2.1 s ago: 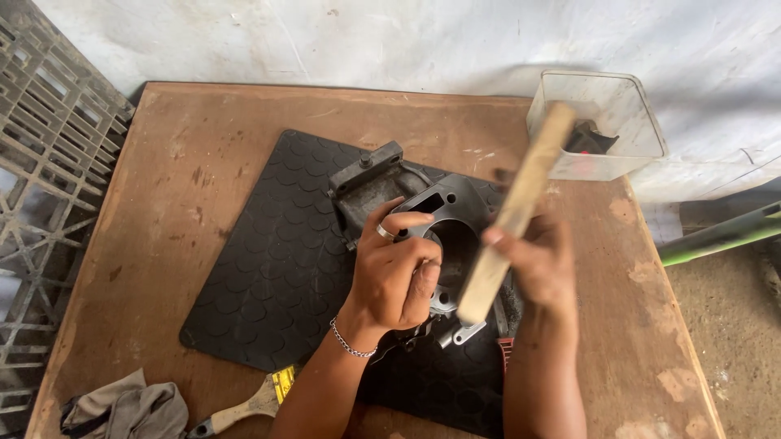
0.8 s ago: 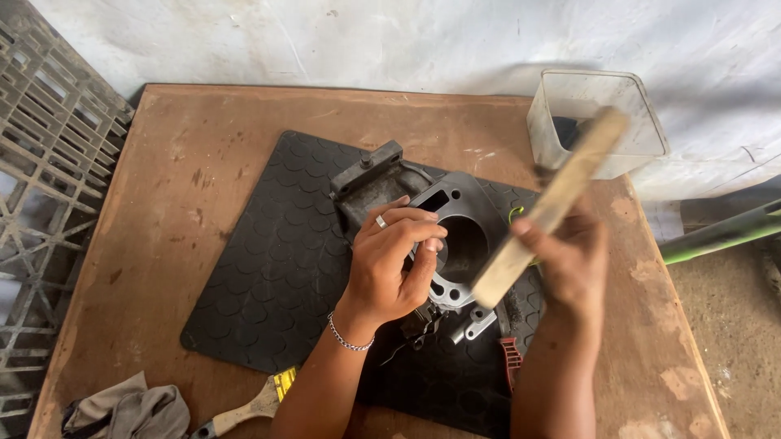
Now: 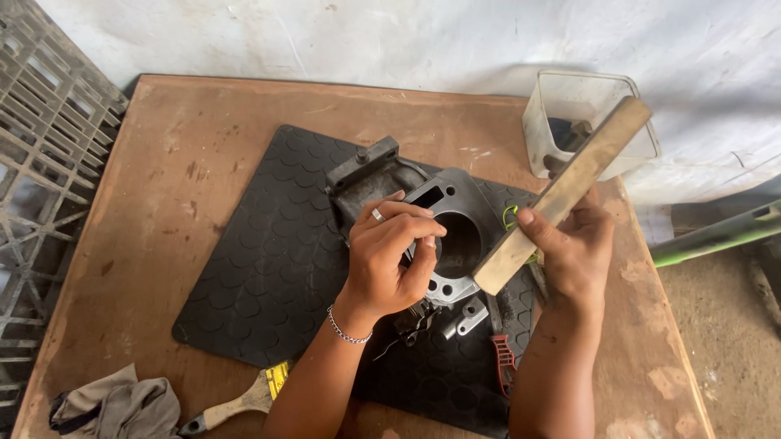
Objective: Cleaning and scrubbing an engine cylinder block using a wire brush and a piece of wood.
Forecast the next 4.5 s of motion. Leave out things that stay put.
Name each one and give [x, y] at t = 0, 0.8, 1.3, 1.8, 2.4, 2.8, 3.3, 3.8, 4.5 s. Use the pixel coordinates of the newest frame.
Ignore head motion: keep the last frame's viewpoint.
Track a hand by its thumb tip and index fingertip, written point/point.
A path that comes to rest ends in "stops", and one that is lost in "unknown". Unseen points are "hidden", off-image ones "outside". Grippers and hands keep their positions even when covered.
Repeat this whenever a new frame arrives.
flat wooden stick: [561, 196] [561, 196] [521, 208] [509, 215] [537, 208] [536, 206] [506, 215] [509, 217] [527, 208]
left hand: [428, 228]/[443, 233] [432, 232]/[445, 235] [431, 234]/[446, 239] [431, 235]/[446, 241] [430, 234]/[447, 243] stops
right hand: [507, 208]/[534, 205] [522, 198]/[540, 195] [462, 232]/[497, 208] [470, 253]/[487, 183] [491, 227]/[512, 220] [500, 216]/[514, 215] [462, 255]/[494, 168] [464, 261]/[481, 231] [462, 249]/[494, 218]

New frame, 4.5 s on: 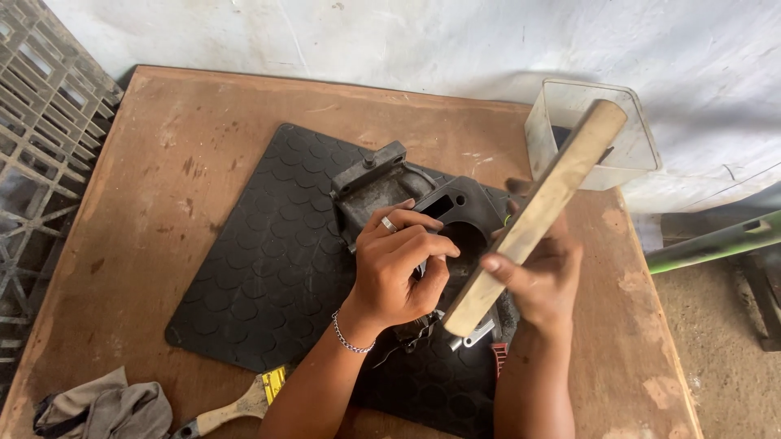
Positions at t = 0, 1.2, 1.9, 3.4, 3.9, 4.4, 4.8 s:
flat wooden stick: [535, 218] [497, 229] [542, 208] [516, 218] [553, 201] [509, 226] [468, 225]
left hand: [437, 245]/[456, 258] [440, 241]/[457, 258] [445, 241]/[460, 256] [442, 239]/[456, 256] [442, 240]/[458, 252] [498, 304]/[484, 223] [459, 304]/[475, 223]
right hand: [468, 259]/[501, 227] [457, 290]/[473, 259] [491, 233]/[511, 222] [473, 255]/[497, 181] [475, 228]/[504, 211] [473, 249]/[477, 233] [520, 215]/[500, 191]

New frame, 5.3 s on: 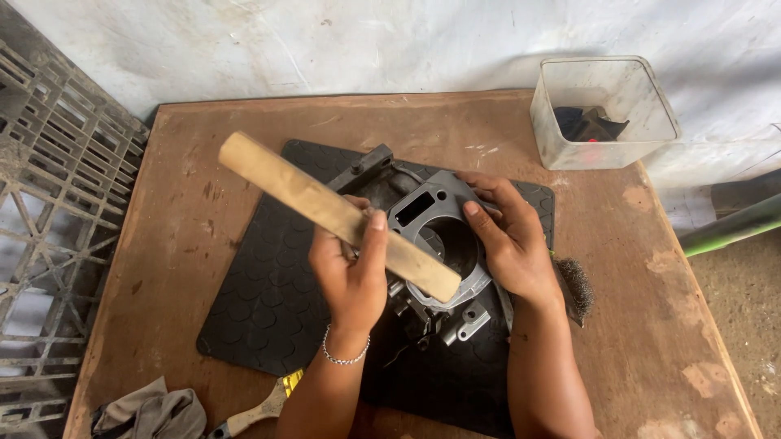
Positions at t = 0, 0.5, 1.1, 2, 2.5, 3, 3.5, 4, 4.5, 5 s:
flat wooden stick: [340, 218] [380, 218] [371, 212] [400, 193] [403, 201] [418, 232] [403, 213] [404, 172] [403, 165] [379, 170]
metal engine cylinder block: [439, 245] [442, 249] [433, 256] [457, 253] [445, 257] stops
left hand: [382, 220]/[378, 208] [420, 230]/[410, 221] [407, 243]/[399, 228] [435, 225]/[434, 202] [432, 234]/[431, 222] [447, 271]/[416, 262] [431, 235]/[428, 206] [430, 198]/[420, 189] [432, 186]/[422, 179] [410, 182]/[402, 176]
right hand: [467, 209]/[461, 183] [472, 216]/[458, 181] [465, 231]/[474, 211] [498, 232]/[544, 205] [473, 234]/[510, 198] [471, 240]/[485, 203] [465, 244]/[480, 206] [464, 241]/[479, 204] stops

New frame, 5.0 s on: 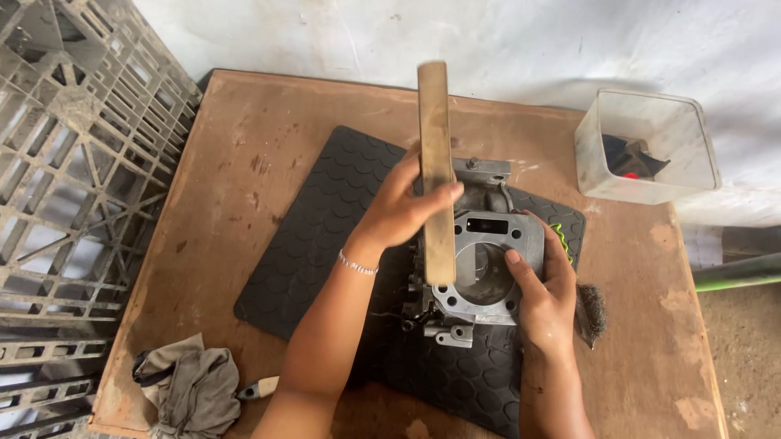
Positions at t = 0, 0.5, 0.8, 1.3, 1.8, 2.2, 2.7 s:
flat wooden stick: [437, 174] [468, 182] [452, 182] [450, 185] [447, 183] [448, 215] [419, 162]
left hand: [466, 192]/[456, 183] [492, 213]/[477, 201] [481, 221]/[421, 109] [474, 225]/[493, 200] [472, 222]/[490, 199] [481, 303]/[477, 243] [484, 235]/[459, 187]

